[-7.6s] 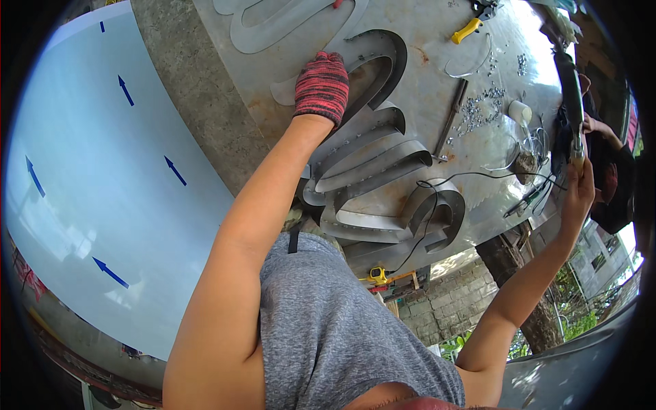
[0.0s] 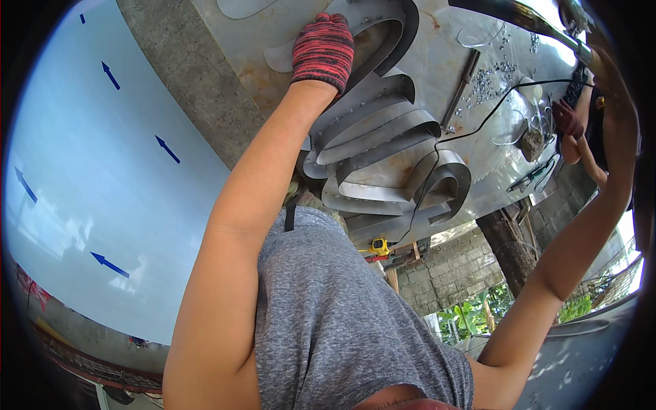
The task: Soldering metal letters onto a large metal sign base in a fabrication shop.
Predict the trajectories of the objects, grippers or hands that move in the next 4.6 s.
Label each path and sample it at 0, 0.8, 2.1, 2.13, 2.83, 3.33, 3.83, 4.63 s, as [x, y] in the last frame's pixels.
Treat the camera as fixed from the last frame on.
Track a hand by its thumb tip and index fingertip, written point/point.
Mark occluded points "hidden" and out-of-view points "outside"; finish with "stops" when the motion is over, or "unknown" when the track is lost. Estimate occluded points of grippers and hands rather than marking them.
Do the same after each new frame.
soldering iron with wooden handle: [548, 29] [524, 179] [520, 178] [522, 179] [536, 184] [519, 183] [501, 173] [503, 181]
left hand: [343, 42]/[334, 26] [327, 33]/[321, 19] [317, 32]/[308, 22] [317, 31]/[308, 21] [317, 30]/[306, 17] [321, 29]/[311, 17] [320, 27]/[309, 16] [332, 39]/[324, 22]
right hand: [601, 90]/[603, 63] [491, 195]/[491, 193] [491, 181]/[488, 182] [493, 183]/[491, 185] [515, 202]/[522, 202] [494, 202]/[501, 202] [474, 185]/[481, 182] [479, 201]/[487, 200]

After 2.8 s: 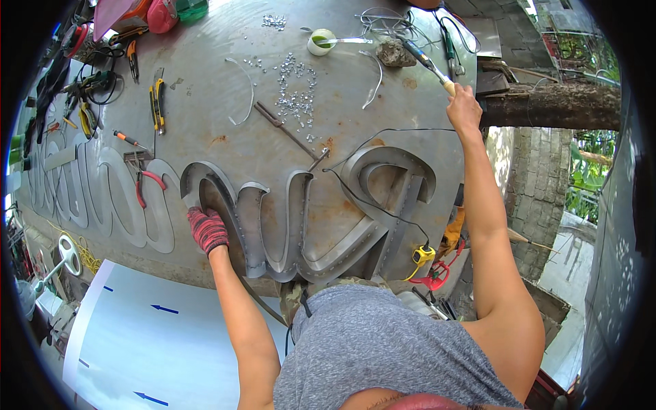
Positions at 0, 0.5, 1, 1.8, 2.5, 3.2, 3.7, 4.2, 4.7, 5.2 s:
soldering iron with wooden handle: [432, 68] [424, 90] [420, 98] [415, 108] stops
left hand: [208, 209]/[198, 209] [208, 207]/[199, 207] [207, 207]/[198, 208] [217, 206]/[205, 203] [222, 226]/[213, 222] [222, 224]/[212, 219] [218, 217]/[210, 214] stops
right hand: [451, 98]/[456, 90] [442, 124]/[447, 114] [425, 130]/[428, 121] [433, 140]/[439, 128] [340, 201]/[334, 189] [310, 205]/[301, 193] [300, 201]/[290, 190] [292, 200]/[283, 189] [289, 192]/[279, 181] [293, 191]/[284, 179]

